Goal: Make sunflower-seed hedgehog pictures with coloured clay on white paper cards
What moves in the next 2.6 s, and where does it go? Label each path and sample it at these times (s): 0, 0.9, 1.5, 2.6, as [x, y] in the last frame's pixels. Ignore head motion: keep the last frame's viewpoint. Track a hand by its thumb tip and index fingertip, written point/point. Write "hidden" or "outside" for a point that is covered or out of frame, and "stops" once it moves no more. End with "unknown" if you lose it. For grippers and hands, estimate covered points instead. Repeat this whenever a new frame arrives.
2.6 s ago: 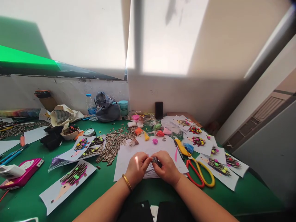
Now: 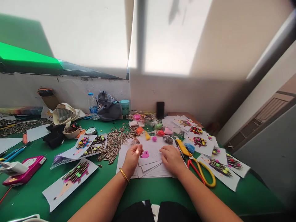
tiny piece of dark clay: [141, 150] [153, 153] hidden [160, 151]
left hand: [143, 145]/[143, 152] [152, 156]/[154, 155] [153, 158]/[152, 151] [155, 159]/[155, 163]
right hand: [163, 155]/[158, 152] [159, 158]/[152, 151] [153, 161]/[153, 155] [162, 152]/[160, 151]

